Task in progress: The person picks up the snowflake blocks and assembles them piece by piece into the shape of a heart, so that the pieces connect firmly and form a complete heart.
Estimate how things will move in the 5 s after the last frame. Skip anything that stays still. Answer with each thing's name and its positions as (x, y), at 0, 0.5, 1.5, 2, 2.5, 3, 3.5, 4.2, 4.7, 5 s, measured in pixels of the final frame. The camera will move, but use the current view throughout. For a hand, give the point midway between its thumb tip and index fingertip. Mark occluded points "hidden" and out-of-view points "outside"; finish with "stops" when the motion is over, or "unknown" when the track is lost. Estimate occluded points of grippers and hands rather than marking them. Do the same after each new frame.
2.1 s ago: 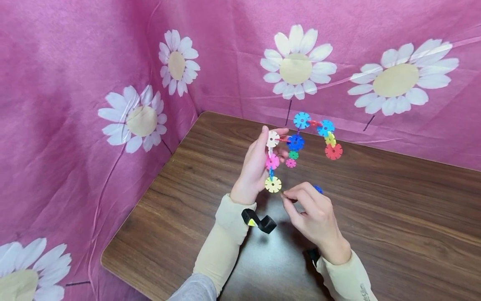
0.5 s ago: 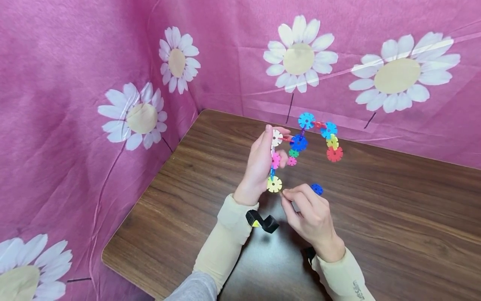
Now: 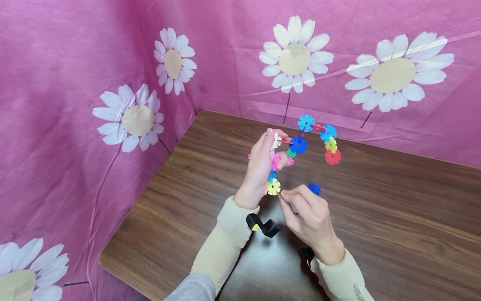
multicolored snowflake block heart assembly: (298, 145) (295, 144) (294, 145) (291, 139) (301, 135) (302, 137) (306, 137) (303, 134) (300, 132) (299, 131)
dark brown snowflake block: (280, 195) (280, 194) (280, 193) (279, 190) (290, 190) (286, 190) (288, 189) stops
left hand: (285, 132) (284, 130) (283, 130) (277, 123) (287, 127) (287, 127) (292, 128) (286, 129) (281, 132) (283, 131)
right hand: (286, 201) (287, 199) (287, 197) (285, 195) (295, 192) (292, 193) (293, 193) (292, 189) stops

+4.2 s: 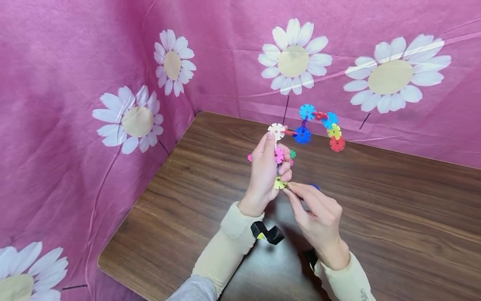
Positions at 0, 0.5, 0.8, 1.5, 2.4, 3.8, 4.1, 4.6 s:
multicolored snowflake block heart assembly: (302, 135) (299, 133) (297, 133) (280, 128) (279, 165) (302, 180) (274, 185) (271, 186)
dark brown snowflake block: (286, 186) (288, 187) (287, 186) (267, 174) (263, 202) (265, 216) (259, 222) (261, 227)
pink snowflake block: (291, 161) (291, 161) (291, 161) (289, 162) (312, 189) (312, 191) (311, 188) (308, 186)
left hand: (285, 131) (280, 133) (281, 132) (265, 123) (269, 163) (309, 181) (306, 181) (297, 179)
right hand: (291, 190) (295, 192) (292, 190) (295, 168) (316, 193) (320, 196) (317, 195) (313, 192)

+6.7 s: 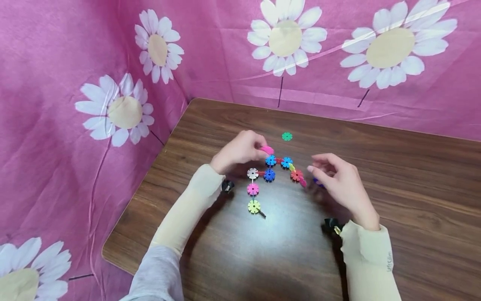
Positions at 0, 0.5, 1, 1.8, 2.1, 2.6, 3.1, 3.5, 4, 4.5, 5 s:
multicolored snowflake block heart assembly: (269, 176) (293, 172) (272, 178) (273, 180) (273, 180) (278, 173) (274, 174) (274, 174) (274, 174) (305, 175) (307, 178)
dark brown snowflake block: (262, 214) (263, 215) (264, 216) (266, 219) (268, 221) (284, 213) (272, 215) stops
pink snowflake block: (302, 181) (305, 183) (308, 179) (309, 177) (310, 176) (311, 172) (309, 176) stops
pink snowflake block: (268, 150) (315, 177) (315, 186) (315, 183) (315, 182) (317, 178) (314, 183) stops
white snowflake block: (259, 139) (259, 139) (259, 139) (259, 139) (259, 139) (261, 141) (254, 146) (261, 143) (313, 174) (324, 188) (317, 191)
left hand: (272, 157) (305, 177) (313, 184) (315, 180) (317, 180) (271, 142) (257, 148) (268, 149) (318, 175) (314, 180) (314, 181)
right hand: (316, 166) (322, 177) (325, 189) (324, 185) (323, 182) (327, 179) (336, 181) (341, 171) (322, 177) (336, 193) (330, 197)

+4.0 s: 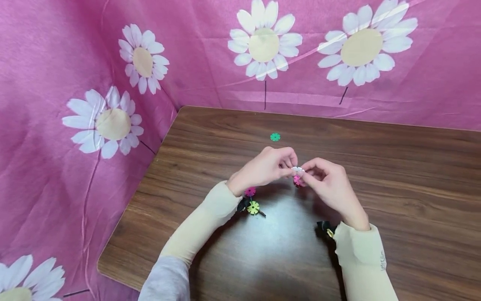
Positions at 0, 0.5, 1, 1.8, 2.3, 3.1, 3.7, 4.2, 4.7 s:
multicolored snowflake block heart assembly: (252, 194) (293, 173) (295, 175) (292, 173) (261, 182) (256, 182) (258, 179) (262, 170) (265, 168)
dark brown snowflake block: (262, 213) (262, 214) (262, 214) (262, 215) (262, 223) (266, 222) (258, 219) (252, 206) (250, 202)
pink snowflake block: (295, 174) (295, 175) (296, 175) (293, 173) (294, 173) (287, 175) (289, 181) stops
pink snowflake block: (298, 181) (299, 180) (300, 178) (297, 177) (298, 176) (294, 179) (296, 185) (292, 189) (291, 192)
white snowflake block: (298, 171) (310, 184) (304, 187) (299, 185) (301, 183) (298, 188) (296, 197) (288, 199) (286, 201)
left hand: (301, 172) (300, 176) (301, 178) (300, 177) (296, 176) (289, 161) (254, 181) (250, 171) (251, 171)
right hand: (306, 174) (321, 188) (315, 192) (312, 192) (312, 190) (308, 187) (299, 184) (304, 190) (306, 194)

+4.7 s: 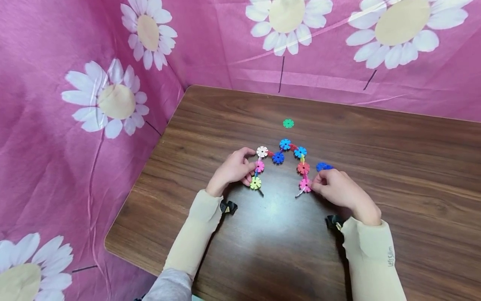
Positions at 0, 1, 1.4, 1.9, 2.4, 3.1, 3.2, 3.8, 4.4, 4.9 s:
dark brown snowflake block: (261, 192) (259, 190) (259, 190) (257, 188) (256, 188) (260, 184) (260, 184) (261, 184) (260, 181) (260, 180)
pink snowflake block: (305, 176) (306, 176) (306, 176) (305, 175) (305, 174) (309, 174) (311, 175) (312, 173) (309, 168) (308, 167)
pink snowflake block: (305, 185) (307, 184) (307, 184) (307, 183) (307, 182) (310, 182) (312, 183) (313, 181) (311, 176) (310, 175)
white snowflake block: (299, 194) (301, 193) (301, 193) (300, 191) (302, 190) (305, 189) (305, 190) (307, 189) (303, 185) (304, 184)
blue snowflake block: (322, 167) (322, 167) (320, 173) (326, 168) (266, 198) (264, 192) (264, 192) (263, 191) (264, 187) (264, 186)
blue snowflake block: (329, 168) (331, 176) stops
left hand: (263, 160) (260, 166) (261, 163) (258, 173) (258, 177) (261, 174) stops
right hand: (322, 188) (335, 176) (326, 174) (329, 169) (273, 195) (270, 191) (271, 191) (270, 191) (295, 124) (293, 117)

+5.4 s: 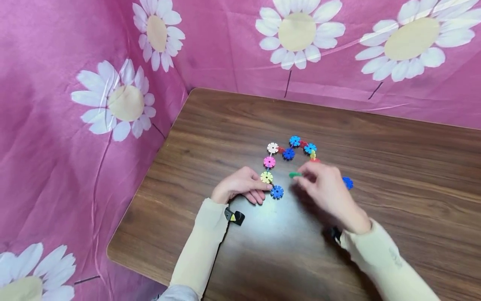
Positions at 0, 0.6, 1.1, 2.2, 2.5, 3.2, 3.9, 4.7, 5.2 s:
multicolored snowflake block heart assembly: (289, 154) (289, 154) (289, 154) (290, 155) (290, 155) (292, 154) (301, 149) stops
dark brown snowflake block: (272, 186) (271, 185) (270, 184) hidden hidden hidden (275, 174) stops
blue snowflake block: (277, 191) (276, 193) (275, 192) (270, 191) (271, 191) (273, 190) (277, 182) stops
blue snowflake block: (348, 182) (348, 182) (348, 182) (348, 182) (348, 182) (348, 182) (348, 184) (309, 189) (302, 199)
green snowflake block: (295, 175) (287, 194) (284, 193) (279, 194) (280, 193) (280, 193) (286, 188) stops
left hand: (273, 192) (282, 199) (278, 197) (273, 198) (273, 198) (276, 195) (279, 189) (311, 191) (311, 203)
right hand: (301, 176) (294, 198) (292, 199) (286, 199) (286, 200) (284, 198) (350, 186) (321, 191) (327, 189)

